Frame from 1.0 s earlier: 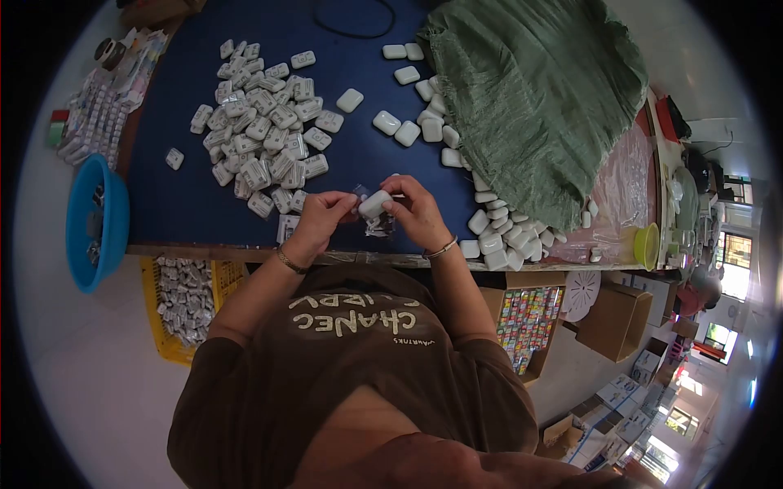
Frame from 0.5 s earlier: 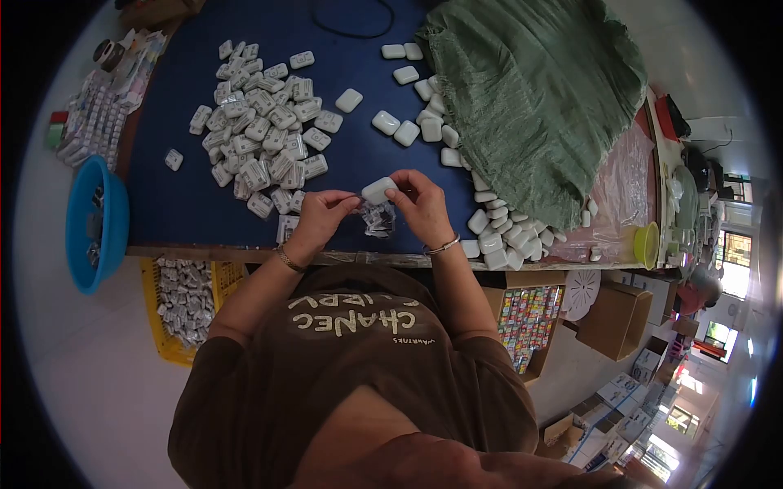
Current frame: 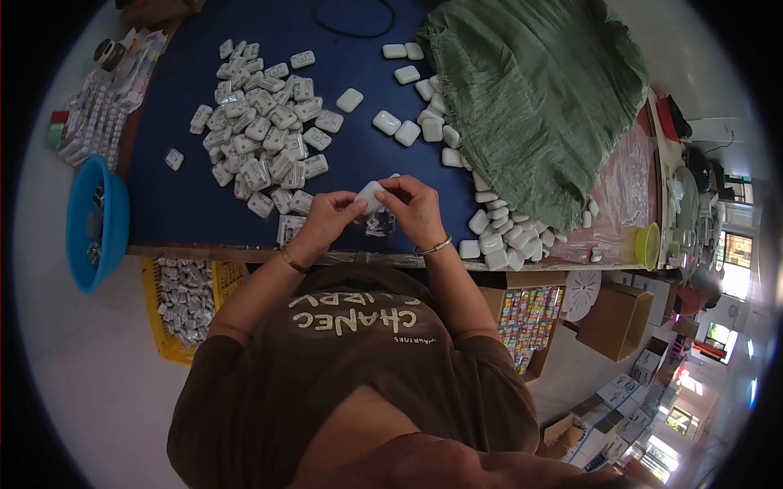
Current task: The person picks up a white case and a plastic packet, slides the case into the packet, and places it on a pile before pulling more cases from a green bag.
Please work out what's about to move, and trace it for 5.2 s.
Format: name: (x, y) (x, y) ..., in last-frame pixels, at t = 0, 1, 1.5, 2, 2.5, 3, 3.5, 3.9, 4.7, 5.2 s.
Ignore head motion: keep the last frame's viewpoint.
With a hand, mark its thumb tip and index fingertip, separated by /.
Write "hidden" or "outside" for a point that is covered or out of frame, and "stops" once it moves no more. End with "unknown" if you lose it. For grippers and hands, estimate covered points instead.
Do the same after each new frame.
white rounded case: (369, 198) (250, 163) (194, 149) stops
white rounded case: hidden (396, 187) (387, 201) (389, 194) (387, 190) (381, 190) (365, 201) (357, 200) hidden hidden
white rounded case: (407, 133) (407, 133) (407, 133) (407, 133) (407, 133) (407, 133) (407, 133) (407, 133) (406, 133) (377, 198)
clear printed plastic packet: (368, 199) (250, 163) (194, 149) stops
clear printed plastic packet: hidden (378, 210) (371, 201) (365, 195) (369, 200) (375, 193) (365, 201) (357, 200) hidden hidden
clear printed plastic packet: hidden hidden hidden hidden hidden hidden hidden hidden (380, 207) (364, 187)
left hand: (364, 206)/(366, 199) (376, 218)/(368, 210) (364, 200)/(365, 202) (355, 194)/(359, 195) (359, 198)/(363, 196) (364, 201)/(366, 191) (365, 196)/(372, 197) (357, 188)/(362, 189) (377, 213)/(373, 211) (351, 185)/(363, 188)
right hand: (379, 195)/(382, 185) (407, 185)/(412, 173) (392, 206)/(397, 191) (393, 199)/(397, 181) (395, 193)/(399, 173) (389, 192)/(396, 180) (376, 201)/(373, 186) (374, 201)/(370, 186) (407, 140)/(407, 119) (381, 205)/(376, 189)

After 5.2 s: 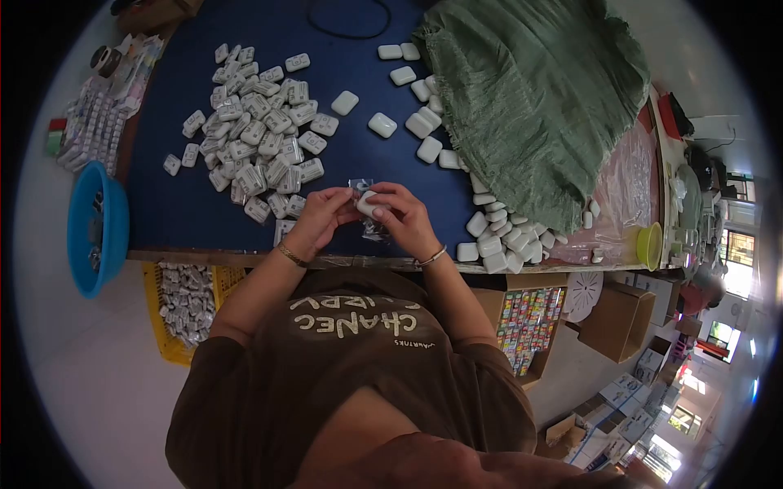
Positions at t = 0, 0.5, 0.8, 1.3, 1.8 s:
white rounded case: (369, 204) (386, 190) (380, 191) (373, 192) (367, 195)
left hand: (347, 189)/(358, 192) (346, 195)/(348, 191) (350, 199)/(351, 195) (356, 203)/(357, 191) (362, 204)/(362, 196)
right hand: (376, 210)/(371, 194) (391, 196)/(393, 175) (387, 194)/(390, 172) (381, 193)/(389, 179) (377, 194)/(380, 184)

